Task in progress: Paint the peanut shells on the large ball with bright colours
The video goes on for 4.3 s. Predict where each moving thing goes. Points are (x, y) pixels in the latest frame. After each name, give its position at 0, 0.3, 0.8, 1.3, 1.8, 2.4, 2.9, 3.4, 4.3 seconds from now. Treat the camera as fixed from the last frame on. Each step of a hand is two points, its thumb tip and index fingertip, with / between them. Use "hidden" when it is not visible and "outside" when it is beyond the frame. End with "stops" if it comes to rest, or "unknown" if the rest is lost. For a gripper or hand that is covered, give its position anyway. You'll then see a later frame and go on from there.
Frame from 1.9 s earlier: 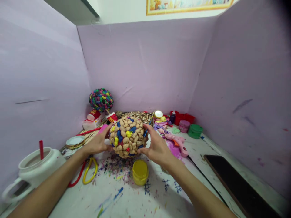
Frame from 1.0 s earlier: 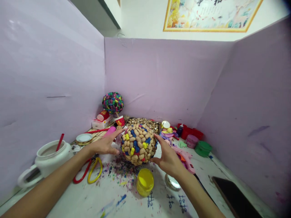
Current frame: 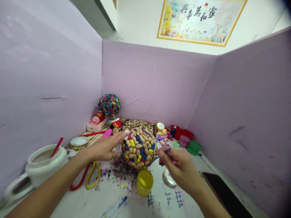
thin blue paintbrush: (160, 155) (150, 167) (158, 162) (172, 153) (177, 142) (177, 140) (174, 141) (172, 142) (171, 142)
right hand: (160, 152)/(159, 163) (149, 165)/(151, 174) (157, 157)/(160, 171) (174, 148)/(170, 160) (180, 141)/(172, 142) (180, 140)/(173, 140) (177, 141)/(170, 144) (176, 141)/(170, 143) (175, 142)/(167, 143)

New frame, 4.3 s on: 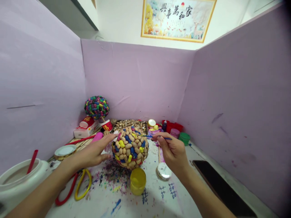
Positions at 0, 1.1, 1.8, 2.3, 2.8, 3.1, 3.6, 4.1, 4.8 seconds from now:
thin blue paintbrush: (155, 137) (162, 130) (151, 143) (153, 146) (158, 151) (139, 172) (148, 157) (164, 137) (158, 139)
right hand: (159, 137)/(152, 139) (166, 132)/(161, 128) (151, 154)/(147, 139) (153, 148)/(148, 137) (160, 147)/(160, 163) (139, 168)/(144, 179) (147, 150)/(150, 164) (166, 134)/(160, 138) (160, 138)/(154, 141)

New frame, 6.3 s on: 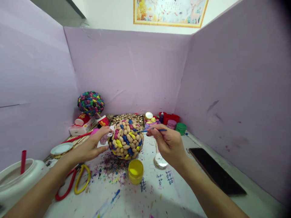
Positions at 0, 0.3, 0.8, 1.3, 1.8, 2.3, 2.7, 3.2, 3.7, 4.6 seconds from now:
right hand: (152, 129)/(147, 133) (153, 129)/(149, 136) (155, 128)/(152, 136) (154, 129)/(150, 134) (152, 129)/(149, 135) (155, 128)/(151, 134) (153, 130)/(149, 135) (154, 129)/(151, 136) (153, 129)/(149, 134) (154, 129)/(151, 136)

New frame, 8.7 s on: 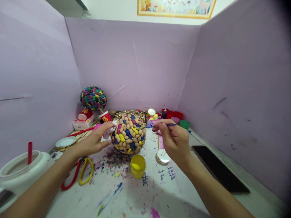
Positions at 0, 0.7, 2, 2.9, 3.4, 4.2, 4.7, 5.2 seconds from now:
right hand: (160, 124)/(154, 127) (154, 127)/(149, 129) (160, 123)/(155, 129) (159, 125)/(154, 129) (159, 126)/(154, 130) (159, 125)/(155, 129) (160, 124)/(156, 128) (158, 125)/(153, 129)

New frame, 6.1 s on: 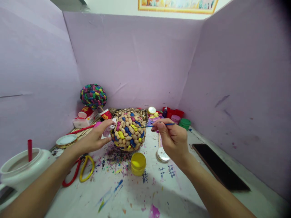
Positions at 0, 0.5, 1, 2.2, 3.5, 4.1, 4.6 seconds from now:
thin blue paintbrush: (158, 125) (162, 124) (163, 125) (145, 144) (153, 128) (153, 127) (161, 125)
right hand: (158, 124)/(153, 127) (163, 122)/(158, 125) (163, 123)/(158, 126) (143, 138)/(148, 149) (154, 128)/(148, 129) (155, 127)/(149, 129) (160, 123)/(155, 126)

